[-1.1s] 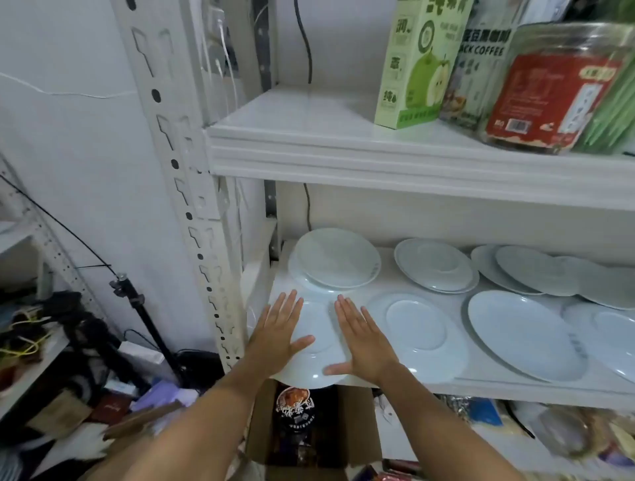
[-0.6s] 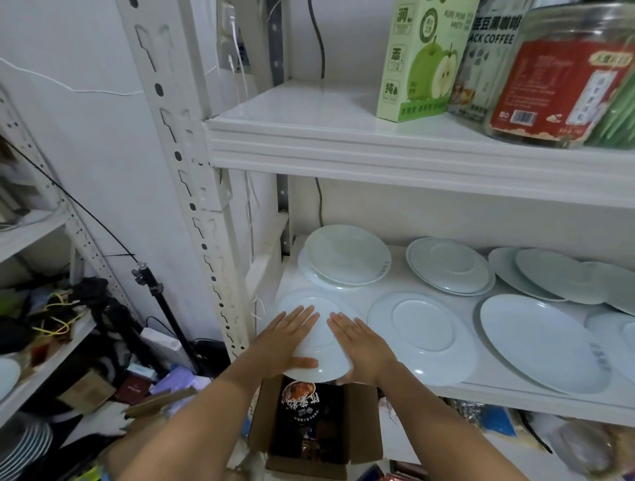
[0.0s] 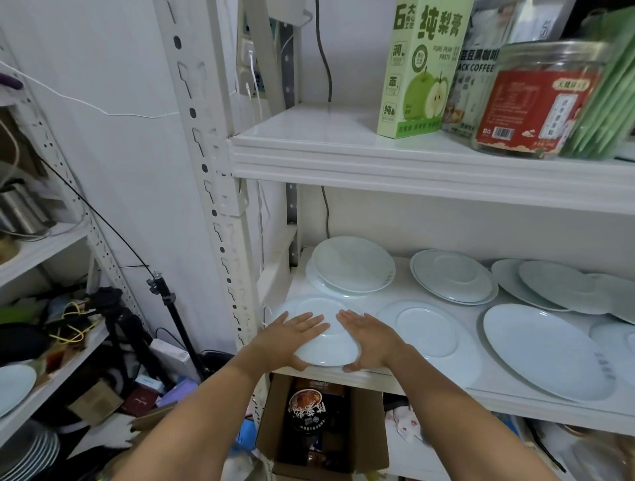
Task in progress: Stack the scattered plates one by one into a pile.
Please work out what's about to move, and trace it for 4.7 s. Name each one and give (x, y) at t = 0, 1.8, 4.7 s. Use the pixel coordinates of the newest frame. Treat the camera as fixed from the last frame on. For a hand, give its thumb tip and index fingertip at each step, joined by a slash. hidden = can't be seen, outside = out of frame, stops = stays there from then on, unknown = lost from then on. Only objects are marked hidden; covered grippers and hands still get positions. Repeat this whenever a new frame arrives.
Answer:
large pale blue plate: (352, 264) (352, 264) (332, 333)
left hand: (303, 364)/(326, 321) (293, 312)/(297, 318) (313, 284)/(297, 285)
right hand: (342, 367)/(337, 308) (383, 325)/(384, 330) (392, 306)/(387, 307)

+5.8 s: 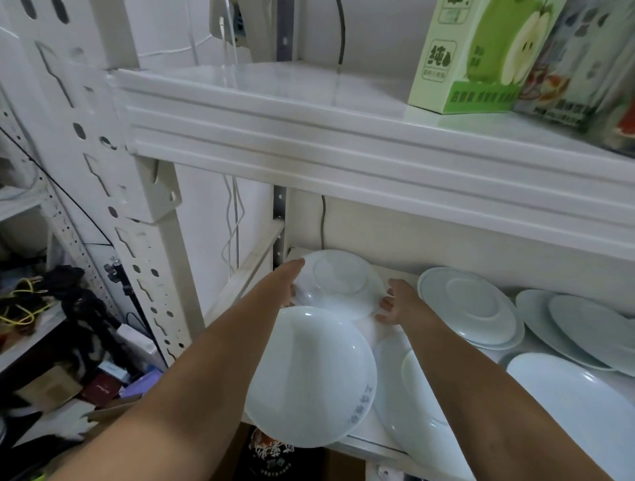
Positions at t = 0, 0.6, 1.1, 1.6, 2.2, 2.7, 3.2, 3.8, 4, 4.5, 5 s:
large pale blue plate: (338, 284) (342, 283) (344, 281) (350, 270) (363, 285) (306, 340) (308, 369) stops
pale blue plate with lettering: (417, 402) (417, 402) (417, 402) (417, 402) (417, 402) (417, 402) (417, 402) (455, 413) (459, 414) (484, 399) (485, 353)
left hand: (308, 260)/(301, 276) (304, 252)/(302, 270) (314, 253)/(318, 272) (326, 261)/(311, 253) (316, 286)/(326, 279) (250, 386)/(282, 382) (324, 421)/(312, 392) (440, 474)/(448, 386) (432, 474)/(450, 393) (464, 432)/(471, 371) (452, 307)/(457, 322)
right hand: (385, 284)/(382, 289) (390, 274)/(387, 281) (393, 277)/(395, 282) (389, 268)/(385, 280) (405, 265)/(376, 286) (349, 334)/(372, 342) (370, 355)/(377, 363) (466, 455)/(469, 395) outside/(473, 400) (502, 437)/(502, 367) (511, 363)/(517, 350)

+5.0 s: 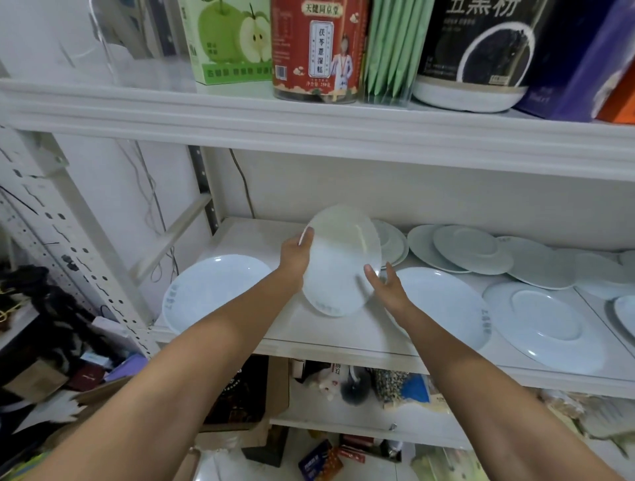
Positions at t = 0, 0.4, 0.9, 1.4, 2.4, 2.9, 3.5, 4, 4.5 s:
pale blue plate with lettering: (340, 260) (345, 305) (341, 311) (339, 323) (339, 323) (339, 323) (339, 323) (339, 323) hidden
pale blue plate with lettering: (391, 241) (391, 241) (391, 241) (391, 241) (365, 241) (367, 255) (374, 241) (356, 274) (342, 318)
left hand: (312, 230)/(320, 241) (305, 286)/(308, 290) (294, 287)/(295, 289) (307, 265)/(304, 260) (350, 259)/(354, 236) (349, 270)/(356, 249) (335, 244)/(350, 229) (315, 232)/(317, 231) (300, 277)/(302, 277)
right hand: (364, 266)/(381, 262) (369, 267)/(383, 272) (372, 263)/(376, 291) (390, 251)/(389, 264) (387, 284)/(380, 252) (381, 291)/(382, 265) (396, 256)/(398, 234) (393, 268)/(396, 268) (380, 305)/(381, 305)

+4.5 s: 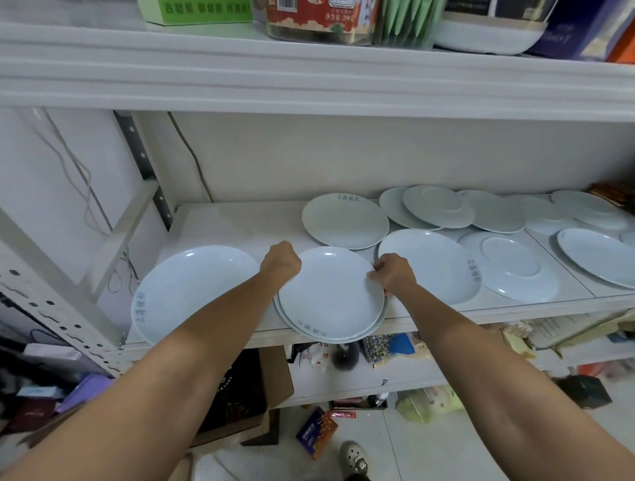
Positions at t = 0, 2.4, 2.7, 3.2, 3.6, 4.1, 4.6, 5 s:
pale blue plate with lettering: (331, 293) (331, 308) stops
pale blue plate with lettering: (345, 220) (345, 220) (345, 220) (358, 212) (359, 197) (320, 218) (319, 246) (335, 276)
small pale plate: (439, 205) (395, 209) (395, 207) (384, 207) (347, 213) stops
left hand: (286, 259)/(287, 259) (377, 216)/(381, 219) (370, 216)/(366, 217) (328, 227)/(312, 225) (324, 209)/(318, 208) (292, 218)/(292, 220) (288, 248)/(284, 249) (288, 280)/(289, 279)
right hand: (372, 274)/(374, 274) (428, 216)/(421, 214) (427, 213)/(427, 217) (390, 241)/(375, 229) (364, 227)/(360, 230) (349, 243)/(344, 238) (388, 294)/(372, 280) (408, 320)/(389, 310)

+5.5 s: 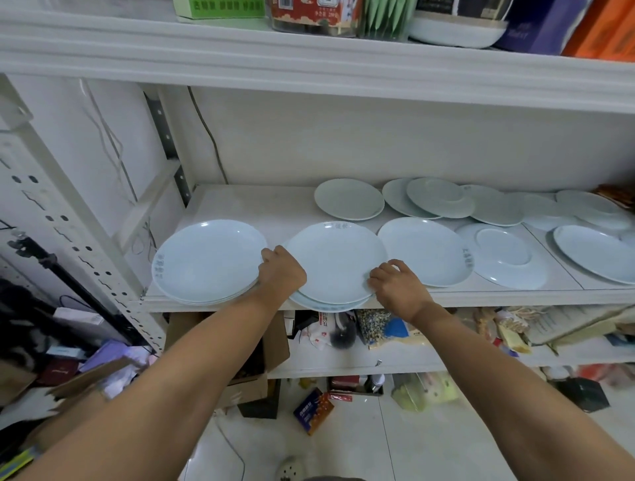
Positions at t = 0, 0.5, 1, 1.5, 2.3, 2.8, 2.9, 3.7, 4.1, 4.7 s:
pale blue plate with lettering: (335, 262) (330, 257) (334, 259) (346, 252) stops
left hand: (292, 273)/(276, 258) (286, 261)/(288, 259) (291, 257)/(290, 257) (338, 250)/(335, 234) (364, 234)/(358, 218) (364, 235)/(358, 223) (365, 237)/(358, 224) (385, 224)/(371, 222) (390, 224)/(373, 218) (399, 234)/(386, 216)
right hand: (396, 310)/(384, 301) (367, 286)/(362, 275) (386, 310)/(375, 300) (415, 271)/(414, 269) (436, 233)/(436, 222) (430, 232)/(427, 221) (428, 233)/(426, 221) (435, 223)/(434, 220) (426, 222)/(421, 220) (439, 209)/(432, 208)

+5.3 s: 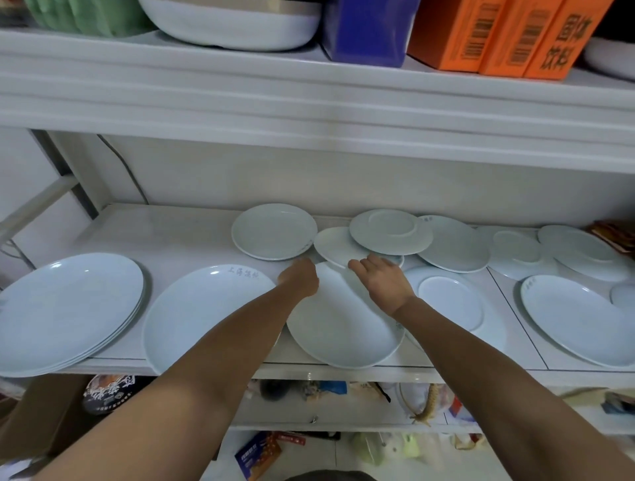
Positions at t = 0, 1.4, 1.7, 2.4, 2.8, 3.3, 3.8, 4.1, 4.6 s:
pale blue plate with lettering: (344, 315) (345, 329) (344, 325) (341, 322) (313, 335) (244, 330) (217, 327) stops
pale blue plate with lettering: (349, 248) (355, 262) (359, 260) (358, 268) (358, 268) (358, 268) (358, 268) (354, 267) (359, 274)
left hand: (317, 275)/(305, 261) (302, 280)/(301, 275) (305, 273)/(301, 266) (288, 268)/(289, 269) (239, 285)/(244, 283) (174, 314)/(178, 312) (208, 277)/(196, 278) (297, 268)/(299, 250) (330, 286)/(339, 281)
right hand: (389, 297)/(361, 274) (398, 310)/(374, 293) (402, 310)/(386, 290) (399, 287)/(404, 300) (366, 296)/(368, 309) (295, 288)/(303, 310) (311, 277)/(308, 299) (375, 279)/(373, 276) (384, 291)/(392, 278)

